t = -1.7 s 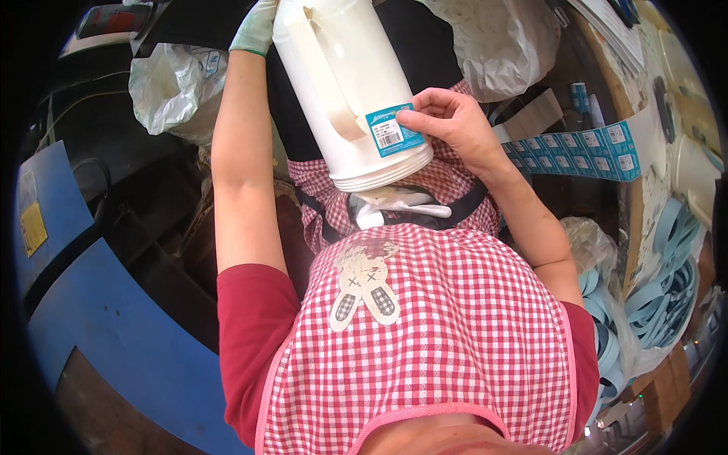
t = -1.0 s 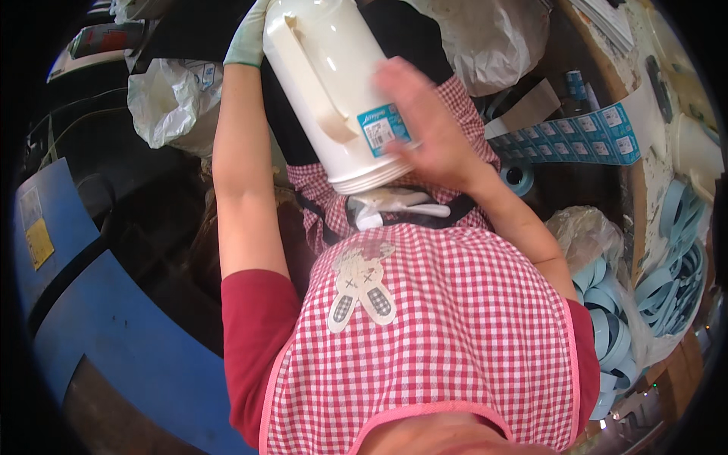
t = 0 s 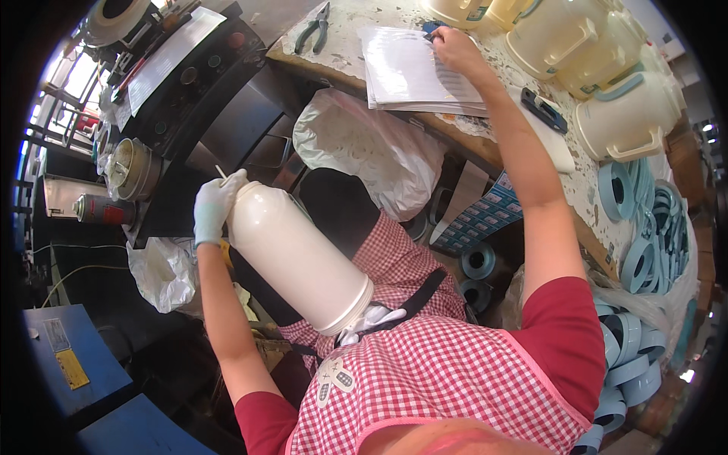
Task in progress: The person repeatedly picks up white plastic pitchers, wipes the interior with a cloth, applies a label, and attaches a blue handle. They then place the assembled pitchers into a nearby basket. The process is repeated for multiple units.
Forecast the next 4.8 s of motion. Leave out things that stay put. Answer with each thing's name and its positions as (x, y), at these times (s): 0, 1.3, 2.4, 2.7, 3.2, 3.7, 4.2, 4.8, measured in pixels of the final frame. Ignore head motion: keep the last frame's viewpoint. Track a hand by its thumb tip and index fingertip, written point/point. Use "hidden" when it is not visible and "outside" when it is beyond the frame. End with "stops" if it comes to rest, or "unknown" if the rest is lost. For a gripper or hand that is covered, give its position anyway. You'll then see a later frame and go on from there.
white plastic pitcher: (296, 256) (300, 257) (296, 246) (297, 249) (297, 282) (186, 296) (190, 290) (215, 288)
teal barcode label: hidden hidden hidden (366, 301) (322, 282) (270, 257) hidden hidden
left hand: (242, 172)/(234, 188) (269, 233)/(265, 238) (225, 168)/(226, 157) (201, 174)/(239, 154) (302, 269)/(289, 187) (103, 364)/(93, 285) (180, 296)/(145, 287) (249, 285)/(189, 263)
right hand: (431, 43)/(434, 37) (285, 223)/(308, 218) (422, 42)/(448, 41) (248, 181)/(235, 114) (279, 242)/(298, 230) (287, 32)/(292, 41) (371, 154)/(373, 150) (327, 185)/(315, 180)

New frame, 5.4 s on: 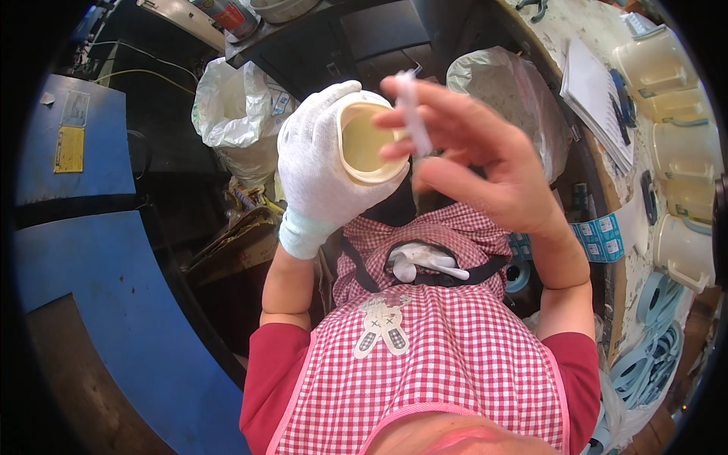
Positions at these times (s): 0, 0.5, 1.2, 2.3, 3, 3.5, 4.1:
white plastic pitcher: (362, 142) (370, 143) (271, 29) hidden hidden hidden hidden
white plastic pitcher: hidden hidden hidden (482, 134) (444, 75) (525, 182) (450, 142)
left hand: (398, 165)/(372, 103) (413, 176)/(397, 103) (168, 141)/(134, 128) unknown
right hand: (424, 161)/(397, 95) (404, 171)/(381, 155) unknown

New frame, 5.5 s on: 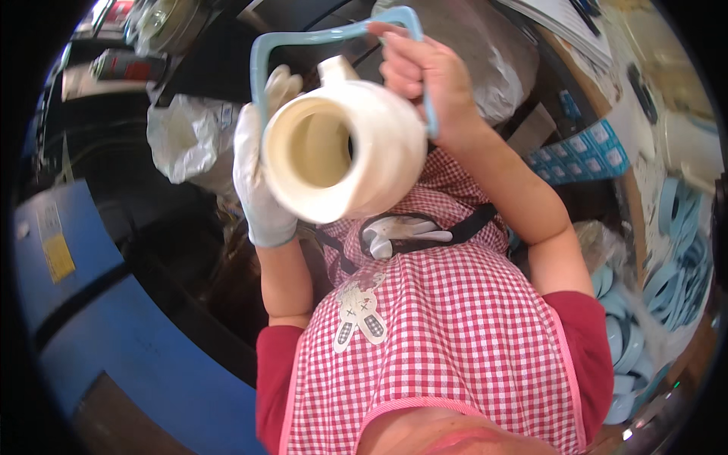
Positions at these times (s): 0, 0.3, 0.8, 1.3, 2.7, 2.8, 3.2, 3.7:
white plastic pitcher: (347, 148) (439, 135) (378, 165) (561, 26) hidden hidden hidden hidden
light blue carry handle: (336, 34) (359, 37) (324, 8) (636, 96) hidden hidden hidden hidden
left hand: (242, 113)/(279, 79) (299, 83)/(341, 77) (306, 109)/(303, 88) (134, 163)/(160, 50) (277, 181)/(283, 175) (276, 201)/(280, 196) (353, 299)/(346, 302) (317, 352)/(331, 369)
right hand: (394, 35)/(371, 34) (435, 42)/(407, 36) (430, 28)/(385, 49) unknown

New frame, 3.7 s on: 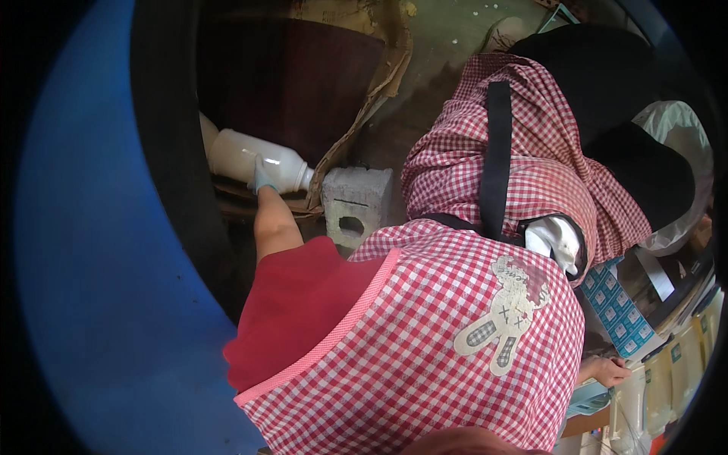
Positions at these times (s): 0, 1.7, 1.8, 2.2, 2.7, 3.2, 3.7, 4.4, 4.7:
white plastic pitcher: hidden (206, 124) (223, 119) (361, 90) (701, 169) hidden hidden hidden hidden
white plastic pitcher: (259, 162) (361, 93) stops
left hand: (260, 155)/(254, 181) (212, 141)/(216, 135) (234, 111)/(231, 108) (347, 136)/(351, 117) (525, 24)/(544, 35) unknown
right hand: (630, 372)/(621, 364) (684, 242)/(669, 250) (682, 234)/(669, 242) (693, 167)/(678, 148) unknown

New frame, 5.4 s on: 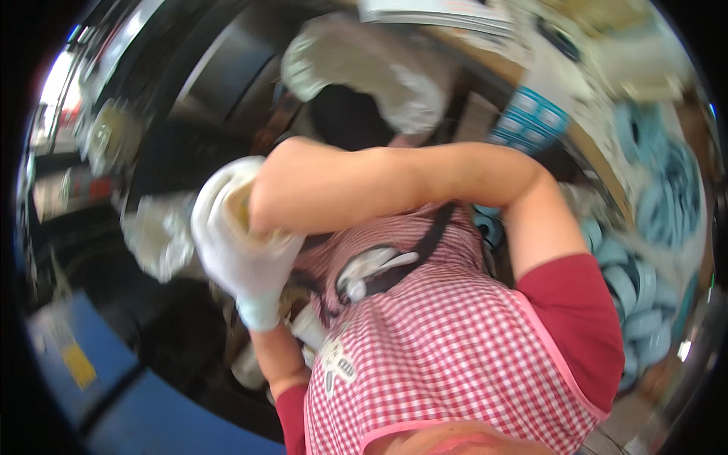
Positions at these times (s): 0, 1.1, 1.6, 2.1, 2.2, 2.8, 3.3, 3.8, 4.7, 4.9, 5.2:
white plastic pitcher: (245, 205) (297, 194) (314, 194) (317, 198) (318, 197) (282, 190) (288, 214) (295, 190) (308, 189) stops
teal barcode label: hidden (546, 117) (392, 217) (365, 225) (365, 225) (352, 199) (343, 226) hidden hidden hidden hidden
left hand: (292, 208)/(249, 179) (231, 109)/(250, 102) (240, 109)/(254, 104) (239, 110)/(253, 105) (239, 110)/(253, 105) (184, 128)/(207, 108) (186, 172)/(196, 152) (209, 121)/(214, 116) (241, 102)/(245, 116) stops
right hand: (289, 221)/(277, 221) (563, 119)/(563, 112) (398, 214)/(397, 193) (366, 221)/(365, 202) (375, 209)/(375, 188) (496, 4)/outside (346, 212)/(335, 180) outside outside outside outside

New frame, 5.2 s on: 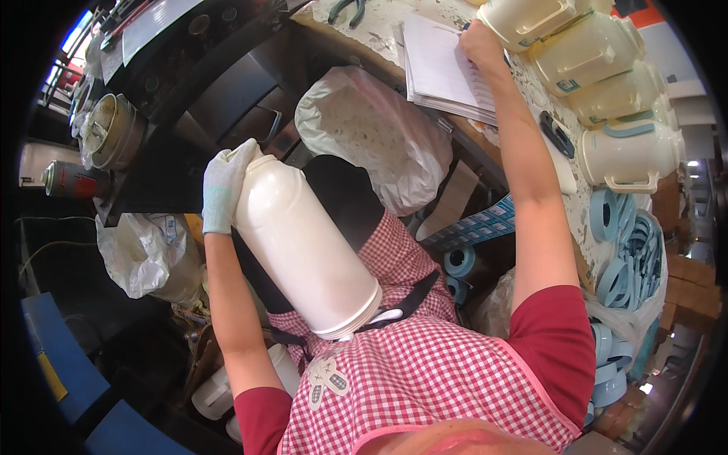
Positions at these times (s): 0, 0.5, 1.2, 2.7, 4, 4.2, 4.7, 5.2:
white plastic pitcher: hidden hidden hidden hidden (323, 212) (345, 235) (296, 227) (326, 252)
white plastic pitcher: (307, 245) (295, 248) (304, 257) (69, 204) hidden hidden hidden hidden
light blue carry handle: hidden hidden hidden hidden hidden hidden (616, 222) (660, 213)
black utility knife: hidden hidden (319, 200) (487, 74) stops
left hand: (251, 143)/(249, 156) (230, 194)/(227, 189) (271, 232)/(260, 236) (131, 320)/(146, 263) (242, 30)/(248, 13) (332, 125)/(300, 101) (208, 186)/(194, 231) (289, 224)/(265, 193)
right hand: (463, 30)/(471, 33) (405, 71)/(414, 79) (304, 206)/(324, 185) unknown

